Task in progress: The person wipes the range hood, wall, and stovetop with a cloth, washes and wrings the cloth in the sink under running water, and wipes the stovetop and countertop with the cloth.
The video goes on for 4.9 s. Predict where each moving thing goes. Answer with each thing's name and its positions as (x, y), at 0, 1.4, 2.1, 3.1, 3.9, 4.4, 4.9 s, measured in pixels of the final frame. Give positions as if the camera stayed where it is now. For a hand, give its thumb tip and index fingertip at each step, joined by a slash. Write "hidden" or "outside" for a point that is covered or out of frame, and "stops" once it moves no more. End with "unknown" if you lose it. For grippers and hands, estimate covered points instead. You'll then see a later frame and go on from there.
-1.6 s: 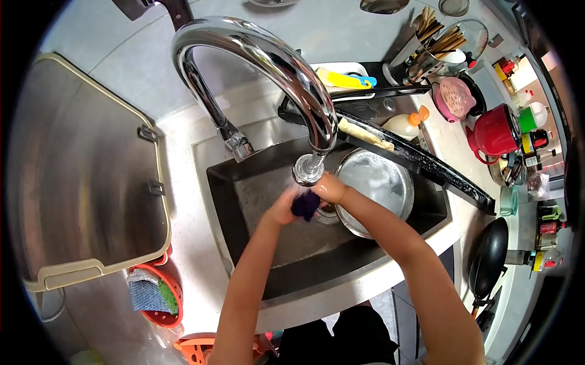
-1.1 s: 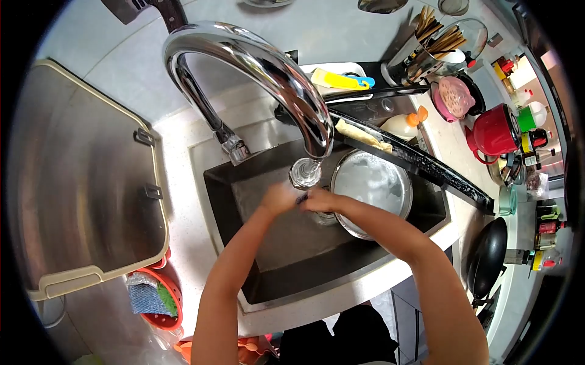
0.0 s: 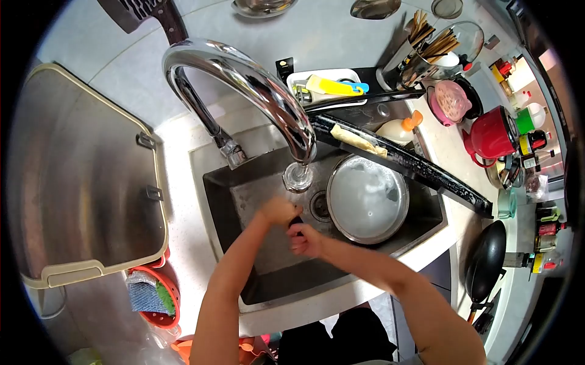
purple cloth: (296, 225) (417, 261) (478, 348) outside (470, 360) (461, 358) (471, 357)
left hand: (291, 219)/(292, 212) (354, 235)/(349, 229) (498, 330)/(497, 332) outside (487, 345)/(486, 344) (469, 350)/(469, 349) (475, 350)/(476, 349)
right hand: (289, 232)/(299, 235) (422, 287)/(417, 264) (462, 364)/(473, 349) outside outside/(474, 364) outside (470, 360)/(471, 355)

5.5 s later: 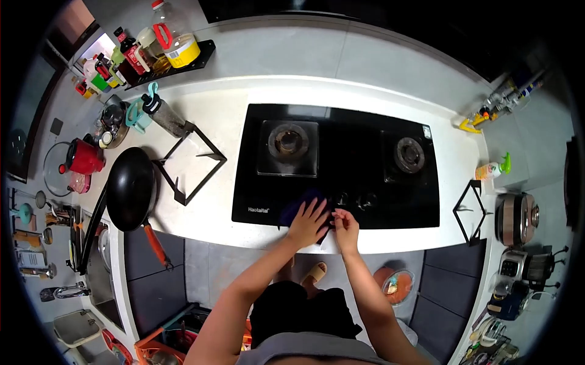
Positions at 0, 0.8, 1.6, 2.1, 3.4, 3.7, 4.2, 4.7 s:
purple cloth: (303, 212) (261, 110) (323, 156) (358, 126) (407, 206) (434, 181) (389, 122) (424, 132)
left hand: (325, 229)/(328, 210) (276, 112)/(277, 99) (342, 160)/(339, 143) (379, 130)/(372, 116) (401, 188)/(408, 188) (408, 176)/(416, 177) (388, 164)/(394, 162) (406, 159)/(413, 158)
right hand: (338, 215)/(336, 209) (338, 190)/(335, 185) (362, 168)/(358, 163) (410, 167)/(406, 162) (396, 205)/(402, 193) (423, 181)/(431, 168) (385, 133)/(376, 122) (416, 138)/(414, 127)

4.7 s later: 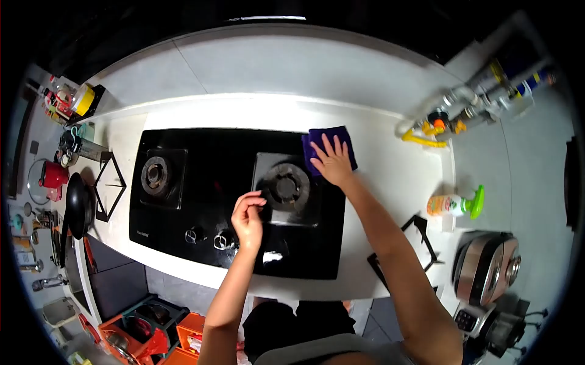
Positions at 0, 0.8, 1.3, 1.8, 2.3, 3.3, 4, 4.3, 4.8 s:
purple cloth: (329, 151) (300, 266) (352, 274) (368, 189) (397, 233) (249, 282) (196, 263) (197, 266) (213, 265)
black square burner grate: (407, 253) (407, 253) (412, 265) (427, 276) (431, 272) (332, 240) (280, 191) stops
left hand: (253, 204)/(262, 202) (315, 278)/(321, 256) (369, 282)/(371, 263) (384, 187)/(376, 167) (400, 250)/(414, 236) (258, 286)/(254, 270) (213, 269)/(207, 252) (215, 266)/(202, 250) (231, 274)/(229, 256)
right hand: (313, 160)/(314, 143) (383, 303)/(398, 304) (416, 289)/(411, 291) (424, 301)/(419, 303) (425, 301)/(421, 302) (355, 265)/(350, 266) (302, 209)/(306, 214) (304, 208)/(307, 214) (268, 251)/(269, 242)

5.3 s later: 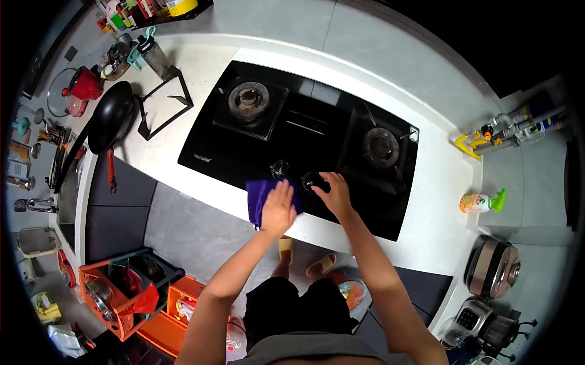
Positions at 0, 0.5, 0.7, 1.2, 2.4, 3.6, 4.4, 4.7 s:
purple cloth: (271, 202) (288, 179) (278, 192) (307, 184) (231, 176) (270, 139) (210, 159) (188, 157)
left hand: (292, 208)/(290, 187) (306, 185)/(311, 157) (288, 201)/(295, 181) (322, 182)/(321, 168) (238, 166)/(230, 157) (287, 150)/(298, 133) (232, 170)/(229, 150) (208, 158)/(200, 141)
right hand: (315, 188)/(321, 174) (316, 189)/(322, 174) (315, 188)/(322, 174) (319, 186)/(324, 173) (303, 193)/(307, 179) (281, 192)/(295, 175) (228, 175)/(239, 165) (221, 175)/(227, 167)

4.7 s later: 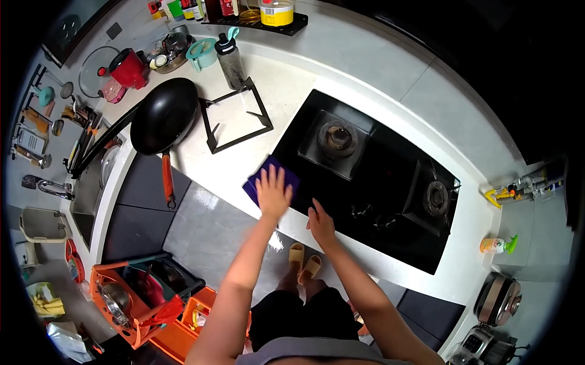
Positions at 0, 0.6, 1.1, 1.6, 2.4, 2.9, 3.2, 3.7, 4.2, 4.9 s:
purple cloth: (270, 184) (235, 176) (226, 171) (264, 127) (297, 86) (342, 92) (385, 115) (385, 116) (439, 152) (465, 224)
black square burner grate: (235, 115) (235, 115) (238, 113) (333, 138) (338, 139) stops
left hand: (293, 189)/(286, 170) (247, 180)/(244, 169) (242, 176)/(233, 158) (279, 134)/(276, 116) (307, 90)/(312, 81) (338, 99)/(354, 96) (385, 123)/(397, 122) (378, 104)/(387, 108) (424, 123)/(429, 127) (467, 180)/(471, 184)
right hand: (311, 210)/(312, 202) (268, 149)/(282, 133) (254, 116)/(261, 124) (349, 164)/(348, 176) (365, 163)/(368, 161) (391, 142)/(392, 138) (415, 133)/(417, 128) (375, 124)/(370, 115) (438, 157)/(431, 155) (461, 230)/(464, 223)

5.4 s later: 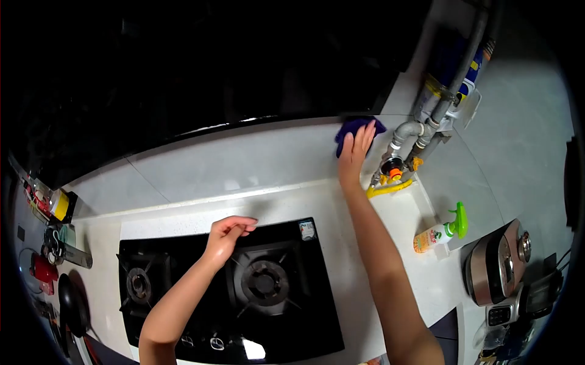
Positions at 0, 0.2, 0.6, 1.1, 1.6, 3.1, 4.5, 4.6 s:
purple cloth: (358, 133) (301, 158) (248, 143) (111, 171) (85, 178) (297, 176) (357, 284) (359, 305)
left hand: (242, 227)/(254, 222) (223, 222)/(233, 221) (163, 227)/(170, 226) (98, 249)/(102, 247) (85, 252)/(86, 249) (149, 230)/(155, 228) (262, 287)/(271, 280) (273, 309)/(281, 303)
right hand: (351, 136)/(368, 124) (292, 168)/(292, 151) (234, 153)/(235, 130) (112, 184)/(99, 173) (86, 186)/(78, 177) (302, 185)/(280, 181) (353, 301)/(349, 288) (354, 320)/(350, 308)

